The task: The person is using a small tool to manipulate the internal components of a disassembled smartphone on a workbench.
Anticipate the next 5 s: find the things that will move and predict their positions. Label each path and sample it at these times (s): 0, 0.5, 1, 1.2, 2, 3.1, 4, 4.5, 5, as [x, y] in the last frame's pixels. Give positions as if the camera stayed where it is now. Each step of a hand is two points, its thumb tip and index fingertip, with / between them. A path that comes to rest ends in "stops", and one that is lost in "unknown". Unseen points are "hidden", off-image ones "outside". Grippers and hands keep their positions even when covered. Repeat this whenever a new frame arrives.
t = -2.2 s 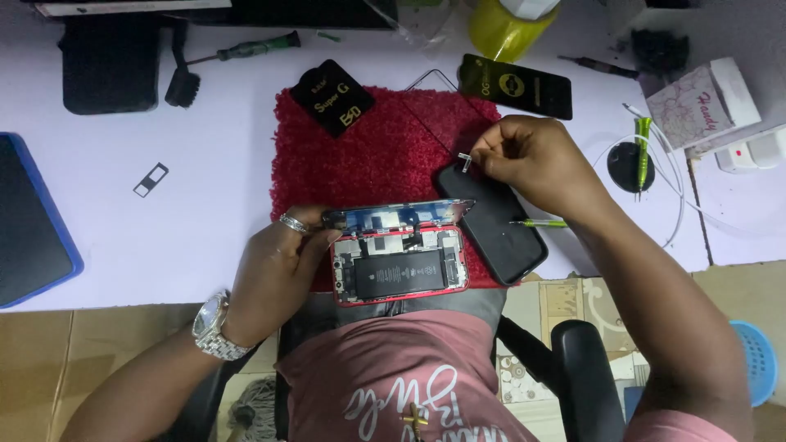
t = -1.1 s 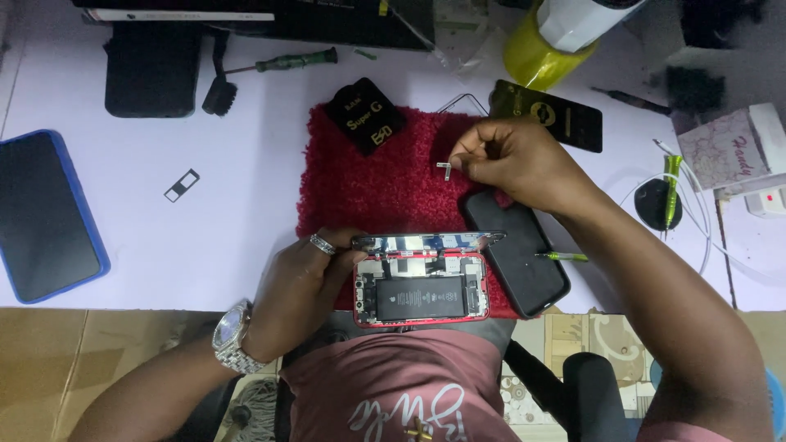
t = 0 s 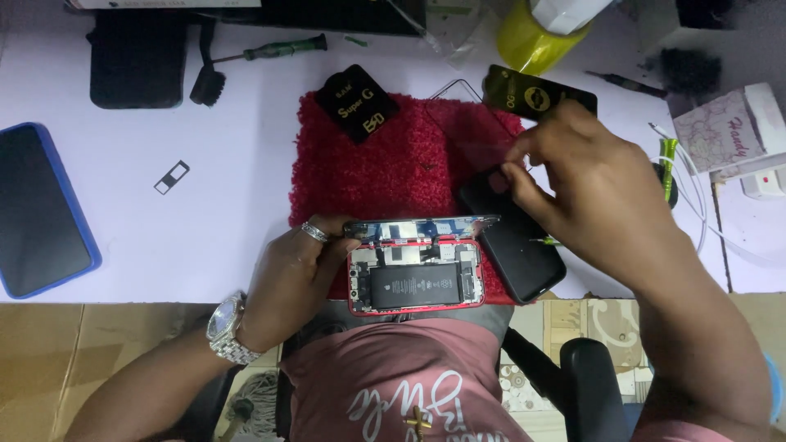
right hand: [510, 171]/[511, 164] [446, 266]/[439, 265] [440, 265]/[426, 260] [443, 274]/[433, 264] [469, 273]/[446, 262] [461, 280]/[433, 264] [453, 264]/[434, 259] [450, 270]/[432, 263] [451, 260]/[434, 262]

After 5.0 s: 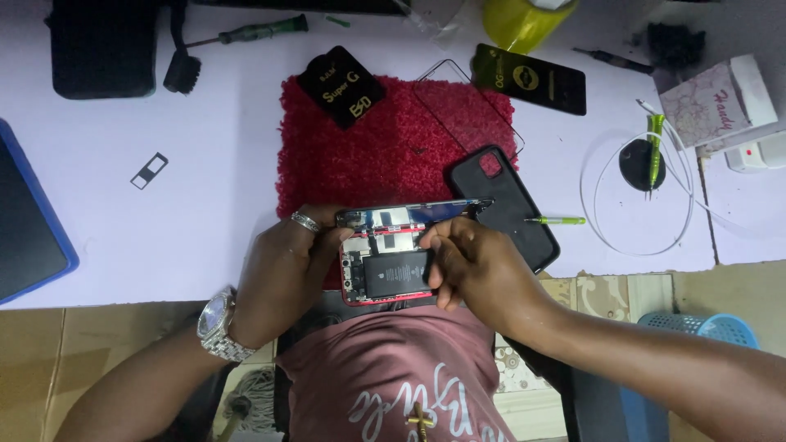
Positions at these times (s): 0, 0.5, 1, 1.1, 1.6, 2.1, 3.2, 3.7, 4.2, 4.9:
opened red smartphone: [405, 255] [406, 257] [406, 255] [406, 254] [407, 255] [408, 252] [416, 268] [424, 297] [417, 306] [403, 273]
left hand: [344, 227]/[344, 218] [344, 226]/[346, 220] [345, 227]/[344, 219] [343, 230]/[346, 217] [339, 229]/[340, 216] [338, 233]/[335, 223] [340, 239]/[349, 227] [326, 269]/[336, 257] [324, 288]/[342, 286] [338, 256]/[331, 246]
right hand: [439, 244]/[422, 248] [441, 245]/[422, 251] [450, 252]/[431, 258] [469, 251]/[452, 257] [502, 262]/[499, 251] [474, 263]/[460, 244] [444, 292]/[453, 308] [458, 311]/[460, 330] [468, 307]/[469, 327] [439, 286]/[441, 292]

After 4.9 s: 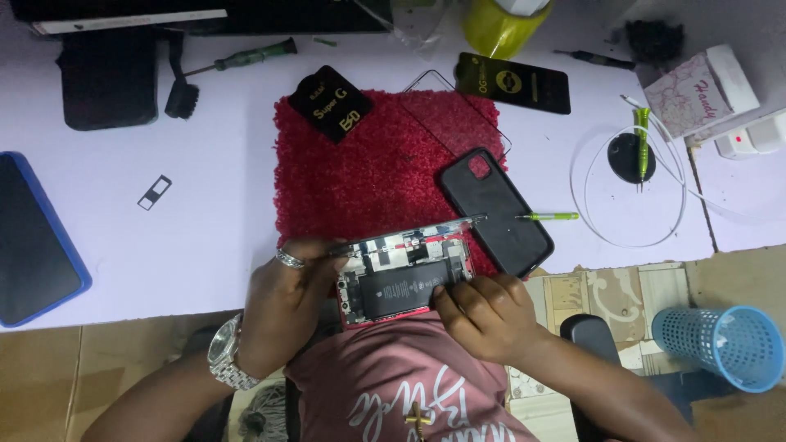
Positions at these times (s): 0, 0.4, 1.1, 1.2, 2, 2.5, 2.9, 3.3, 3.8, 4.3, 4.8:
opened red smartphone: [403, 277] [401, 281] [400, 283] [401, 282] [406, 284] [422, 285] [419, 288] [426, 284] [441, 293] [413, 272] [398, 261]
white charging cable: [632, 246] [632, 246] [632, 246] [632, 246] [632, 246] [632, 246] [632, 246] [632, 246] [632, 246] [632, 246] [596, 235]
left hand: [339, 264]/[333, 255] [340, 263]/[334, 250] [341, 263]/[344, 247] [341, 264]/[342, 248] [347, 266]/[352, 248] [390, 319]/[386, 272] [431, 341]/[413, 239] [428, 323]/[424, 246] [444, 336]/[439, 269] [411, 314]/[411, 232] [394, 300]/[407, 225]
right hand: [438, 288]/[440, 294] [423, 309]/[428, 287] [419, 317]/[418, 271] [418, 317]/[417, 271] [433, 309]/[426, 278] [444, 312]/[441, 303] [449, 331]/[436, 313] [457, 332]/[442, 314] [478, 345]/[471, 333] [566, 314]/[555, 281] [650, 127]/[638, 117]

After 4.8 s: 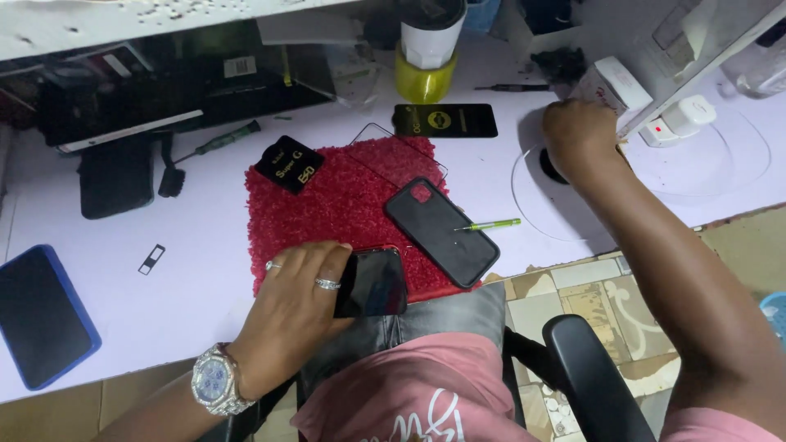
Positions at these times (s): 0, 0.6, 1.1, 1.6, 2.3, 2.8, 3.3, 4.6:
opened red smartphone: [351, 284] [356, 285] [359, 286] [362, 286] [373, 287] [372, 274] [370, 283] [378, 286]
white charging cable: [565, 239] [558, 256] [565, 227] [558, 229] [553, 230] [536, 246] stops
left hand: [358, 322]/[348, 250] [359, 317]/[355, 247] [364, 322]/[361, 247] [372, 305]/[362, 246] [378, 314]/[370, 252] [389, 302]/[367, 237] [376, 320]/[369, 246] [324, 349]/[276, 225]
right hand: [574, 134]/[564, 128] [608, 92]/[606, 76] [443, 284]/[442, 267] [432, 286]/[433, 268] [433, 283]/[427, 269] [467, 304]/[463, 283] [431, 299]/[443, 228] [441, 296]/[445, 231]

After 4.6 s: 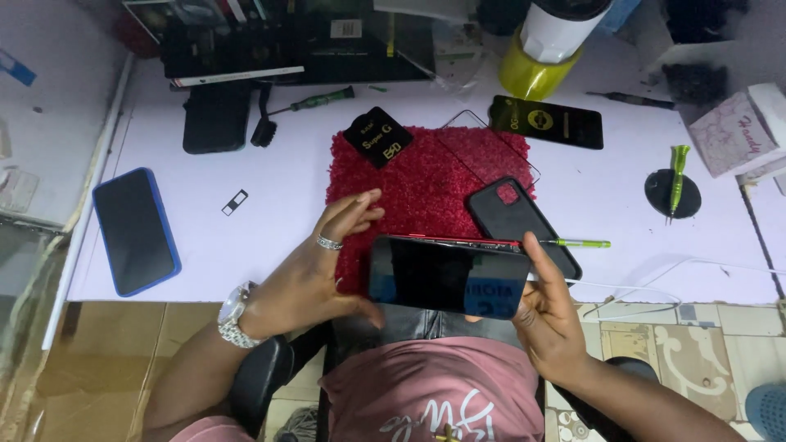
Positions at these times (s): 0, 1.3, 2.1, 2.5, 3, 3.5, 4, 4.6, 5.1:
left hand: [384, 327]/[368, 194] [398, 314]/[396, 234] [397, 314]/[396, 236] [397, 317]/[395, 240] [397, 316]/[395, 238] [396, 317]/[396, 239] [394, 319]/[394, 238] [401, 318]/[397, 233] [404, 325]/[399, 231]

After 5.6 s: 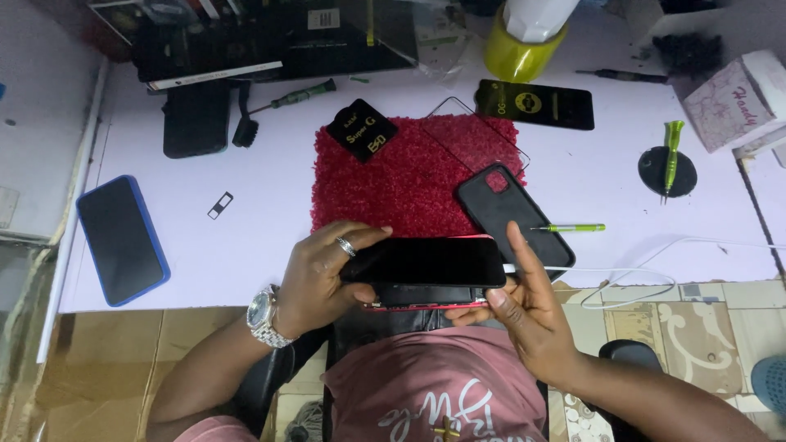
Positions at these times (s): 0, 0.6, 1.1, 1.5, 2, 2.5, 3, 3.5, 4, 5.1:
opened red smartphone: [425, 271] [421, 272] [417, 275] [413, 275] [413, 276] [413, 276] [413, 273] [413, 274] [417, 271] [409, 277]
slim lime-green screwdriver: [572, 227] [572, 227] [572, 227] [537, 168] [516, 144] stops
left hand: [370, 300]/[387, 233] [372, 252]/[389, 246] [381, 257]/[389, 243] [380, 259]/[389, 243] [378, 269]/[384, 248] [378, 272]/[382, 249] [375, 268]/[379, 245] [374, 266]/[379, 246] [377, 275]/[380, 246] [377, 271]/[380, 248]
right hand: [493, 295]/[513, 225] [479, 293]/[498, 227] [475, 323]/[532, 259] [440, 311]/[445, 285] [458, 307]/[439, 290] [452, 293]/[441, 292] [464, 334]/[482, 306] [458, 317]/[456, 293] [456, 297]/[461, 307] [412, 315]/[423, 267]

